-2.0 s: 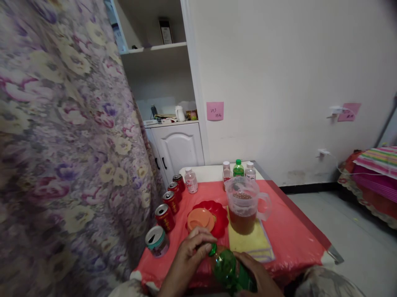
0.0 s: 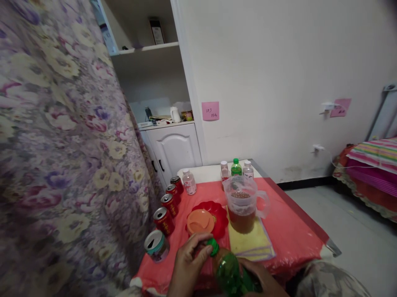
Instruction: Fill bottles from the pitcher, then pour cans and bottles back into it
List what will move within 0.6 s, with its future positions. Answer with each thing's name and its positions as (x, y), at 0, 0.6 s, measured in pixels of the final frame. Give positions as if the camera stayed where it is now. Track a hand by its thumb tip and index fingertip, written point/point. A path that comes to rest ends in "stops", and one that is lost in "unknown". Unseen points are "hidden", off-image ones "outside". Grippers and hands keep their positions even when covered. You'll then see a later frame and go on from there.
green plastic bottle: (231, 272) (236, 258)
green bottle cap: (212, 247) (233, 230)
left hand: (212, 247)/(213, 238) (241, 295)/(232, 248)
right hand: outside/(228, 259) (246, 284)/(232, 248)

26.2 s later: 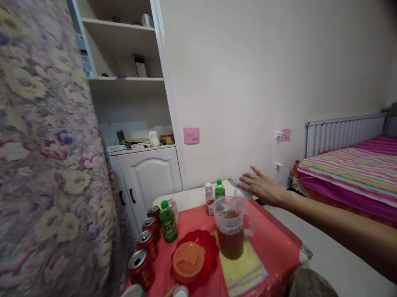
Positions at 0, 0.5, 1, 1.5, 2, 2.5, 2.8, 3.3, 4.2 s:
clear bottle with white leaf-print label: (244, 192) (247, 192) (244, 238) outside outside outside outside outside outside
white bottle cap: hidden hidden (201, 289) (207, 285) (211, 290) (215, 296) (211, 291) (212, 291) (215, 294)
right hand: (250, 189)/(238, 187) (256, 189)/(240, 185) (253, 260)/(238, 219) outside/(227, 278) outside/(226, 285) outside/(225, 294) outside/(224, 293) outside/(225, 289) outside

